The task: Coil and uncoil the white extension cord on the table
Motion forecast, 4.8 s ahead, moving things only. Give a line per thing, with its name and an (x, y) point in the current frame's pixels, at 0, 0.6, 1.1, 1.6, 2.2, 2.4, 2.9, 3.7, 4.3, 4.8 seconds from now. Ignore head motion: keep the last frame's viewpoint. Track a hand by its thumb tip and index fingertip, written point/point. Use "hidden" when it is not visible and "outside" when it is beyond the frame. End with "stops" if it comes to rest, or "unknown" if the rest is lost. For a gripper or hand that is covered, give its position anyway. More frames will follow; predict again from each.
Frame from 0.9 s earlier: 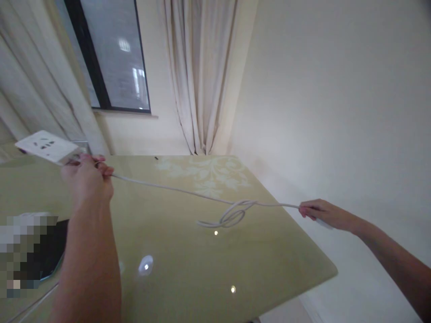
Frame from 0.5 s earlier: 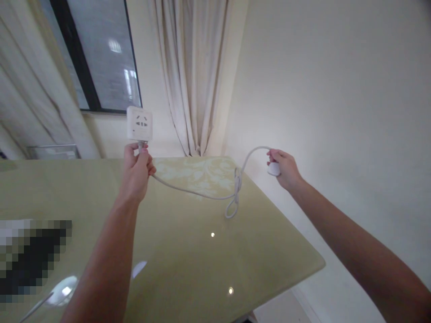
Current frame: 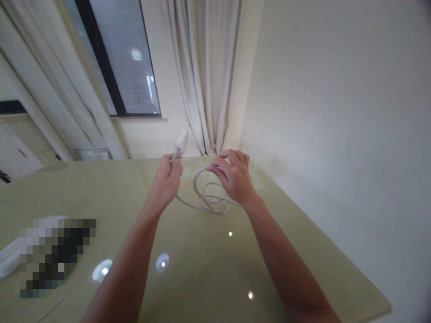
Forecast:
white extension cord: (207, 193) (219, 196) (211, 202) (219, 210) (218, 201) (217, 201) (216, 199) (215, 199) (221, 173) (214, 175)
left hand: (180, 158)/(181, 158) (214, 181)/(210, 191) (213, 185)/(212, 188) (199, 189)/(200, 187) (198, 179)/(186, 185) (195, 175)/(189, 176) (201, 172)/(203, 181) (199, 176)/(196, 182) (168, 166)/(165, 174) (200, 167)/(195, 165)
right hand: (209, 167)/(211, 165) (217, 157)/(217, 159) (194, 189)/(200, 162) (203, 178)/(195, 180) (213, 171)/(213, 184) (212, 172)/(213, 181) (212, 171)/(218, 183) (216, 162)/(216, 175) (231, 154)/(229, 171) (222, 159)/(212, 167)

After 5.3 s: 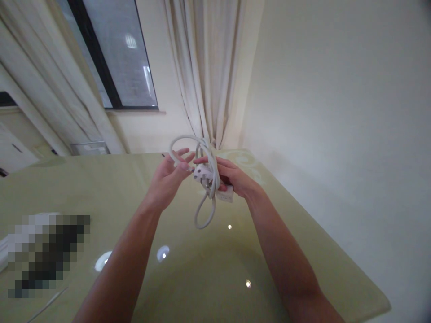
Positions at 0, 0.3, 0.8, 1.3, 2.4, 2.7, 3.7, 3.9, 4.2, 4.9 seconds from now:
white extension cord: (204, 175) (205, 186) (202, 179) (205, 175) (233, 191) (241, 186) (243, 191) stops
left hand: (188, 161)/(187, 157) (190, 175)/(201, 156) (195, 167)/(182, 161) (196, 175)/(194, 171) (213, 206)/(214, 201) (208, 208)/(212, 204) (203, 216)/(205, 220) (203, 217)/(206, 219) (203, 217)/(206, 220) (202, 219)/(202, 226)
right hand: (210, 164)/(196, 162) (203, 171)/(193, 174) (208, 168)/(212, 165) (222, 147)/(218, 167) (245, 171)/(244, 179) (261, 175)/(257, 180) (208, 212)/(212, 217) (209, 210)/(212, 215) (207, 210)/(211, 217) (208, 212)/(212, 220)

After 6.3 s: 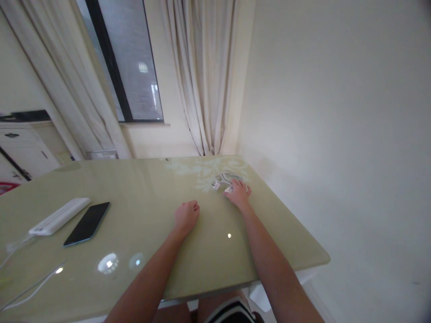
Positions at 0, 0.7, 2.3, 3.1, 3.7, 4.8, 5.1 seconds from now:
white extension cord: (227, 180) (219, 186) (212, 190) (212, 192) (215, 190) (210, 188) (208, 187)
left hand: (194, 206)/(196, 213) (191, 197)/(187, 202) (189, 190)/(186, 191) (188, 189)/(185, 199) (187, 190)/(193, 195) (173, 193)/(171, 191) (194, 197)/(191, 193)
right hand: (224, 192)/(231, 179) (217, 188)/(220, 189) (228, 179)/(224, 185) (231, 181)/(224, 187) (237, 181)/(229, 186) (229, 180)/(223, 183) (228, 179)/(222, 184)

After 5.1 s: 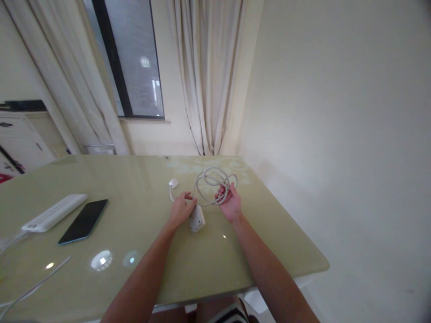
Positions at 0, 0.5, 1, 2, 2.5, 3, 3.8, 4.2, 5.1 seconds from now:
white extension cord: (209, 188) (201, 192) (201, 196) (190, 193) (184, 194) (189, 198) (193, 194) stops
left hand: (195, 197)/(192, 194) (165, 186)/(167, 180) (166, 187)/(166, 177) (186, 200)/(185, 186) (161, 192)/(155, 186) (176, 191)/(166, 185) (174, 190)/(166, 193) (178, 191)/(175, 189) (177, 189)/(176, 191)
right hand: (231, 181)/(224, 186) (220, 186)/(216, 194) (217, 188)/(212, 198) (200, 202)/(194, 191) (233, 188)/(230, 184) (189, 207)/(191, 209) (234, 180)/(227, 178) (238, 179)/(234, 177) unknown

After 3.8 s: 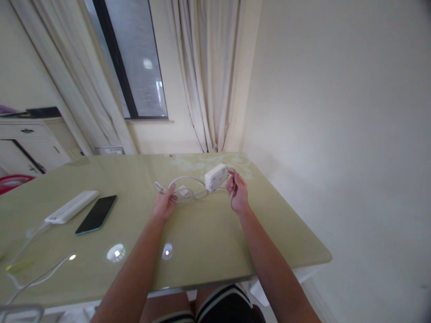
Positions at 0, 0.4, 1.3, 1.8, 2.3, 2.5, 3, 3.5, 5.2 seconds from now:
white extension cord: (194, 188) (197, 186) (196, 187) (195, 186) (192, 186) (192, 188) (188, 188) (175, 190) (197, 193)
left hand: (177, 184)/(170, 187) (181, 186)/(177, 184) (179, 184)/(179, 186) (177, 182)/(177, 186) (172, 182)/(173, 186) (171, 182)/(172, 186) (163, 183)/(164, 188) (146, 189)/(148, 192) (195, 189)/(185, 189)

